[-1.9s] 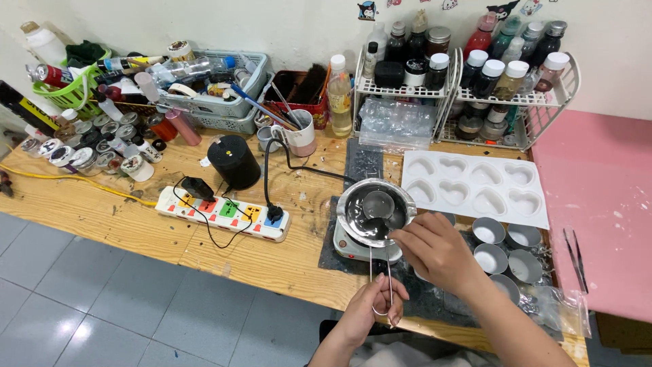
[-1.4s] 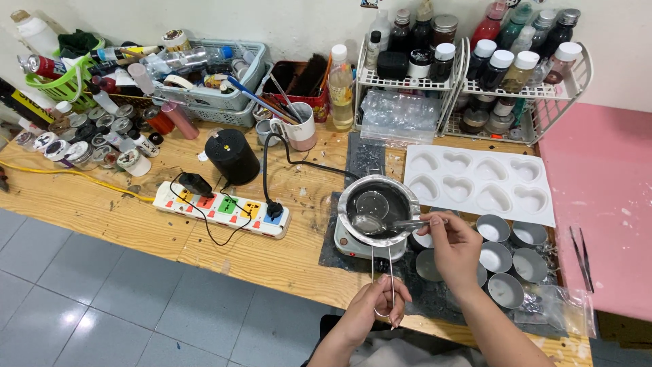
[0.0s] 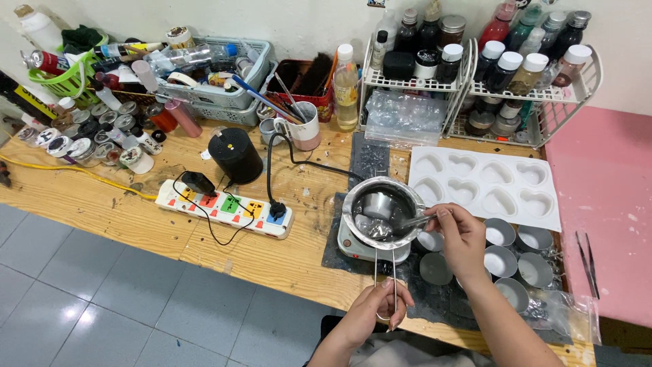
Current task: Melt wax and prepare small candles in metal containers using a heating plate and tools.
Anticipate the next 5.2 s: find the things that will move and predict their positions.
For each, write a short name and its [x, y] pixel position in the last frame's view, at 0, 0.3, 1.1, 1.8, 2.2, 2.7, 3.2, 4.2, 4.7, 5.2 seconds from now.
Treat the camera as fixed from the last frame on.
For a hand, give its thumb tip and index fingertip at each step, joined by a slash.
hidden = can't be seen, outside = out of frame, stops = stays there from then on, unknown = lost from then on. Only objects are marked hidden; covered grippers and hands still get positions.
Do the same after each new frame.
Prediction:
metal spoon: [399, 225] [397, 225] [395, 233] [394, 235] [394, 235] [395, 237] [395, 239] [416, 207] [419, 194] [402, 190]
left hand: [387, 277]/[406, 305] [386, 277]/[407, 305] [385, 276]/[407, 303] [385, 275]/[407, 302] [386, 277]/[407, 302] [386, 277]/[407, 302] [387, 277]/[408, 302] [353, 285]/[370, 286] [430, 176]/[428, 168] [419, 169]/[416, 171]
right hand: [440, 210]/[428, 213] [445, 214]/[432, 216] [435, 253]/[427, 251] [428, 263]/[425, 262] [429, 263]/[424, 261] [431, 264]/[426, 262] [423, 275]/[418, 269] [481, 186]/[464, 190] [455, 152]/[442, 164] [546, 179]/[538, 165]

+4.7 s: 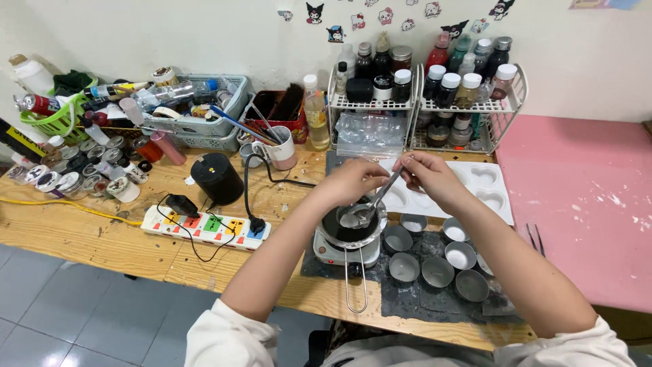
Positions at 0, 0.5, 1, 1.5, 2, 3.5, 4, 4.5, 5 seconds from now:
metal spoon: [379, 198] [365, 196] [344, 191] [349, 197] [346, 196] [343, 194] [345, 194] [350, 199] [342, 194]
metal tweezers: [536, 240] [532, 238] [530, 236] [432, 214] [413, 219] [542, 232] [558, 254] [428, 211] [400, 206]
left hand: [385, 180]/[385, 174] [378, 175]/[376, 178] [340, 171]/[338, 171] [344, 174]/[339, 175] [340, 175]/[334, 179] [337, 178]/[332, 178] [340, 176]/[337, 177] [343, 175]/[337, 179] [337, 177]/[330, 179]
right hand: [406, 157]/[396, 169] [482, 174]/[476, 163] [527, 250]/[540, 252] [441, 224]/[441, 214] [416, 228]/[415, 217] [551, 245]/[554, 241] [561, 264]/[566, 257] [432, 209]/[438, 198] [402, 208]/[403, 196]

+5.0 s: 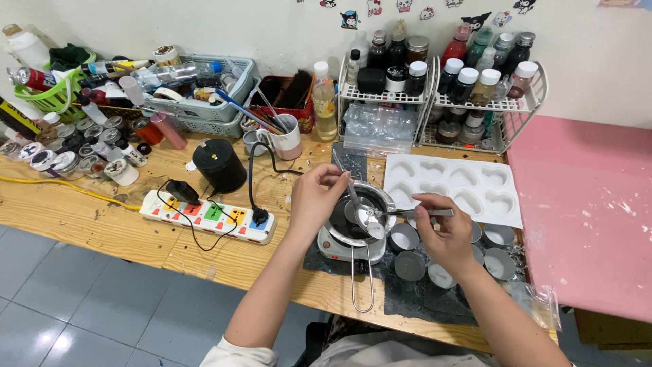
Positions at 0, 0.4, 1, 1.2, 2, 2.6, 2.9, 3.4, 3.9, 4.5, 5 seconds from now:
metal spoon: [352, 194] [354, 195] [361, 191] [361, 191] [357, 196] [354, 195] [353, 192] [350, 193] [344, 202] [339, 202] [338, 202]
metal tweezers: [416, 212] [479, 229] [569, 277] [565, 279] [411, 214] [504, 216] [579, 245] [571, 257] [566, 260] [563, 263] [554, 258]
left hand: [348, 175]/[341, 178] [348, 174]/[343, 176] [356, 173]/[351, 174] [355, 172]/[351, 174] [352, 175]/[346, 178] [347, 175]/[342, 176] [345, 173]/[340, 174] [342, 174]/[338, 175] [340, 183]/[335, 187] [334, 185]/[329, 188] [335, 187]/[329, 189]
right hand: [415, 212]/[416, 199] [487, 224]/[488, 212] [575, 273]/[580, 264] [560, 276]/[565, 267] [409, 212]/[412, 203] [509, 211]/[516, 203] [583, 239]/[589, 233] [574, 257]/[578, 253] [569, 259]/[571, 260] [566, 262]/[567, 262] [554, 260]/[556, 262]

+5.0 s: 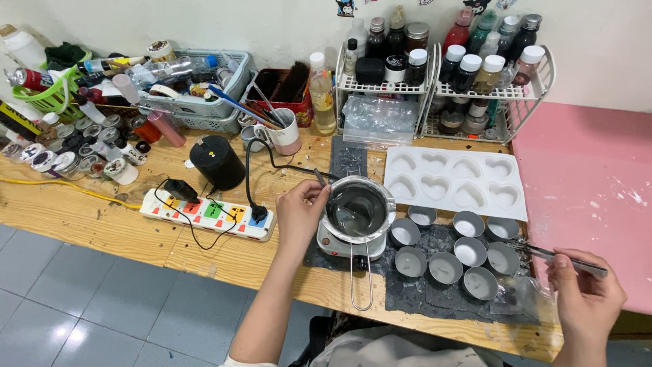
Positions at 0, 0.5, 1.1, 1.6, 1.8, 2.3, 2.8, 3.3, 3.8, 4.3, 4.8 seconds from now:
metal tweezers: [558, 257] [439, 227] [378, 219] [386, 207] [387, 207] [398, 213] [403, 211] [403, 212] [404, 212] [376, 208] [382, 227]
right hand: [558, 258]/[561, 260] [445, 231]/[445, 220] [378, 222]/[380, 216] [389, 207]/[387, 204] [388, 207]/[389, 202] [395, 213]/[396, 213] [401, 210]/[401, 205] [402, 208]/[401, 203] [400, 209]/[400, 203] [376, 207]/[377, 201] [376, 231]/[375, 220]

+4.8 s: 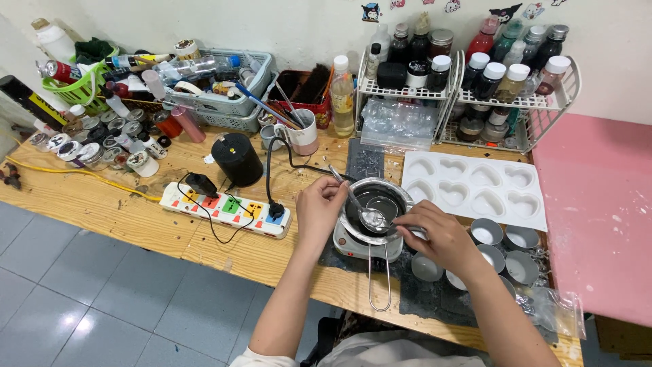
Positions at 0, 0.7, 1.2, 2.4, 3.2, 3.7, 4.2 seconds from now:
metal spoon: [354, 201] [353, 200] [353, 200] [356, 200] [356, 200] [356, 197] [369, 205]
metal tweezers: [403, 227] [421, 205] [418, 205] [413, 210] [426, 215] [472, 216] [570, 252]
left hand: [347, 184]/[342, 188] [345, 184]/[341, 188] [346, 184]/[340, 189] [349, 182]/[342, 189] [348, 184]/[341, 189] [351, 184]/[344, 186] [364, 202]/[363, 198]
right hand: [397, 231]/[397, 221] [427, 200]/[424, 198] [425, 197]/[419, 196] [411, 210]/[409, 203] [420, 211]/[421, 202] [479, 213]/[482, 204] [570, 244]/[576, 239]

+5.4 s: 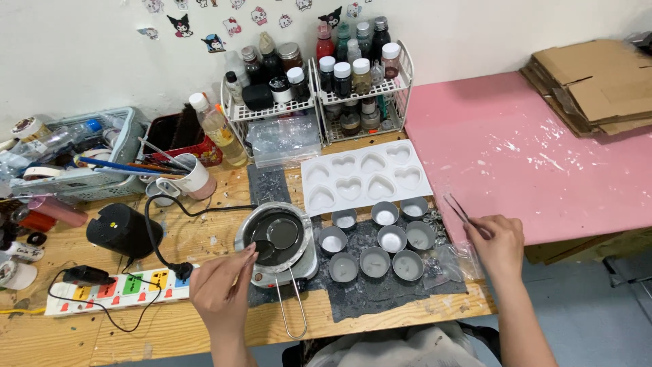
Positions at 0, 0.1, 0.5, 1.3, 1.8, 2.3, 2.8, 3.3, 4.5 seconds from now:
metal spoon: [256, 252] [257, 252] [271, 257] [280, 247] [278, 252] [269, 240] [279, 247] [264, 250] [289, 234]
small round metal candle tin: [282, 232] [282, 232] [282, 232] [282, 232] [282, 232] [274, 237] [280, 246] [276, 248] [285, 242]
left hand: [253, 255]/[248, 248] [256, 256]/[252, 248] [275, 263]/[273, 252] [250, 291]/[250, 293] [302, 294]/[324, 291] [307, 293]/[323, 303] stops
right hand: [470, 226]/[476, 219] [465, 219]/[471, 210] [314, 275]/[296, 234] [295, 241]/[292, 236] [287, 244]/[275, 236] [285, 229]/[279, 226] [304, 253]/[294, 246] [294, 255]/[274, 255] [329, 250]/[316, 248]

